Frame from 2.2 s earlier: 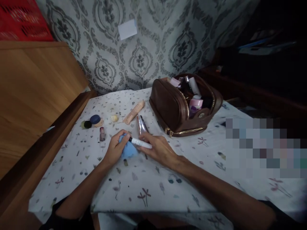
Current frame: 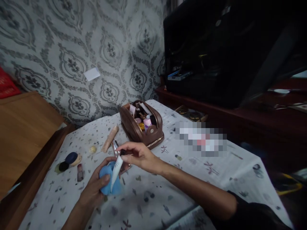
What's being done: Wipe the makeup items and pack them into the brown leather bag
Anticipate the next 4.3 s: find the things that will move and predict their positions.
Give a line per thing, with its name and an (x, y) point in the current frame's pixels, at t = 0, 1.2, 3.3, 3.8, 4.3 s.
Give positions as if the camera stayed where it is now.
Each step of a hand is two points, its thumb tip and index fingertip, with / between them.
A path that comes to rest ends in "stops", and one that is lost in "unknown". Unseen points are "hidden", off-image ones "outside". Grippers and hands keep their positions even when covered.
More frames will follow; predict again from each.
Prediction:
blue wiping cloth: (109, 180) (128, 134) stops
white tube with black cap: (116, 171) (146, 115) hidden hidden hidden
left hand: (111, 175)/(117, 161) (129, 136)/(140, 128) (131, 135)/(136, 129) stops
right hand: (121, 158)/(116, 153) (147, 109)/(143, 108) unknown

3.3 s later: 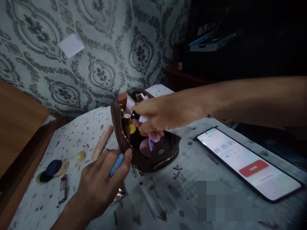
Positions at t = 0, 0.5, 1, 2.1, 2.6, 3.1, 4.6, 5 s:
blue wiping cloth: (117, 164) (117, 164) (117, 164) (117, 164) outside outside (102, 190) (99, 189)
left hand: (120, 166)/(131, 152) (117, 167)/(130, 152) (118, 165)/(130, 152) (117, 166)/(132, 151) outside/(132, 184) outside/(138, 226) (106, 184)/(105, 178) unknown

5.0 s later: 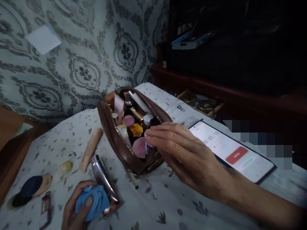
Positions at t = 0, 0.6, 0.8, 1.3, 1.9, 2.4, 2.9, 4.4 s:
blue wiping cloth: (88, 205) (81, 204) (73, 208) (78, 213) (43, 192) (56, 203) (78, 221) (75, 224)
small round yellow jar: (67, 167) (67, 167) (67, 167) (67, 167) (67, 167) (80, 171) (96, 176) (94, 202)
right hand: (159, 150)/(139, 143) (94, 229)/outside (78, 218)/(79, 207) (82, 212)/(83, 209) (83, 214)/(102, 217) (89, 207)/(98, 210) (94, 201)/(89, 188) (89, 222)/(81, 210)

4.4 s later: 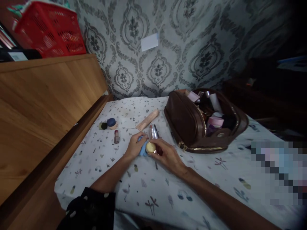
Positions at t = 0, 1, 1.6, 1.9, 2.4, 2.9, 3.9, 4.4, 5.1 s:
blue wiping cloth: (143, 148) hidden (133, 143) (136, 145) (138, 146) (143, 149) (196, 115) (190, 119) (189, 121)
small round yellow jar: (151, 148) (143, 145) (142, 145) hidden hidden hidden (144, 146) stops
pink lip gloss tube: (117, 137) hidden (139, 145) (142, 145) (144, 145) (149, 144) (239, 152) (245, 119) (212, 120)
left hand: (149, 135)/(148, 140) (119, 133)/(118, 130) (142, 133)/(138, 135) (145, 133)/(139, 136) (143, 130)/(139, 135) (145, 131)/(145, 136) (215, 123)/(211, 115) (192, 126)/(205, 118) (190, 127)/(206, 116)
right hand: (151, 152)/(148, 144) (143, 150)/(140, 139) (141, 151)/(142, 140) (144, 147)/(144, 142) (141, 155)/(142, 144) (152, 152)/(150, 145) (255, 161)/(239, 154) (265, 121)/(262, 117) (207, 118)/(211, 119)

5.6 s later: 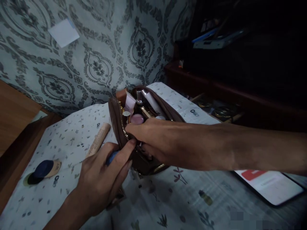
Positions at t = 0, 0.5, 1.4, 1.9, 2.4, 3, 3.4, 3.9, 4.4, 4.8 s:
blue wiping cloth: (112, 158) (112, 157) (101, 177) (98, 179) (71, 194) (82, 186) (78, 210) (83, 198) (76, 181) (70, 190)
small round yellow jar: (90, 195) (90, 195) (90, 195) (90, 195) (90, 195) (92, 197) (87, 205) (90, 197) (87, 199) (89, 196)
left hand: (126, 159)/(134, 141) (126, 157)/(135, 141) (103, 173)/(107, 159) (99, 175)/(103, 165) (72, 174)/(80, 170) (82, 174)/(88, 178) (78, 187)/(93, 183) (84, 183)/(94, 174) (83, 178)/(86, 171) (73, 179)/(78, 171)
right hand: (143, 150)/(140, 153) (136, 149)/(141, 158) (154, 135)/(148, 146) (122, 206)/(111, 196) (95, 202)/(90, 190) (91, 203)/(86, 195) (78, 220)/(78, 201) (83, 217)/(85, 194) (88, 208)/(87, 196) (95, 216)/(84, 212)

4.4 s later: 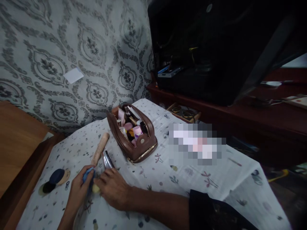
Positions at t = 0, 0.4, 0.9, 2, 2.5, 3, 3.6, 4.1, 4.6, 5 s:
blue wiping cloth: (87, 174) (83, 183) (54, 183) (53, 185) (105, 130) (119, 134) (130, 137) (129, 135) (128, 137) (128, 134)
beige bottle with navy cap: (60, 176) (60, 176) (60, 176) (63, 174) (117, 118) (126, 128) (134, 136) stops
left hand: (93, 170)/(94, 169) (85, 173)/(87, 171) (57, 179)/(57, 176) (61, 171)/(57, 167) (113, 123)/(107, 109) unknown
right hand: (98, 191)/(96, 183) (105, 173)/(99, 173) (131, 137)/(128, 139) (125, 124)/(122, 124) (129, 126)/(128, 126) (135, 126)/(134, 128) (138, 128)/(136, 129) (137, 127)/(135, 127) (137, 128)/(132, 129) (135, 125)/(132, 127)

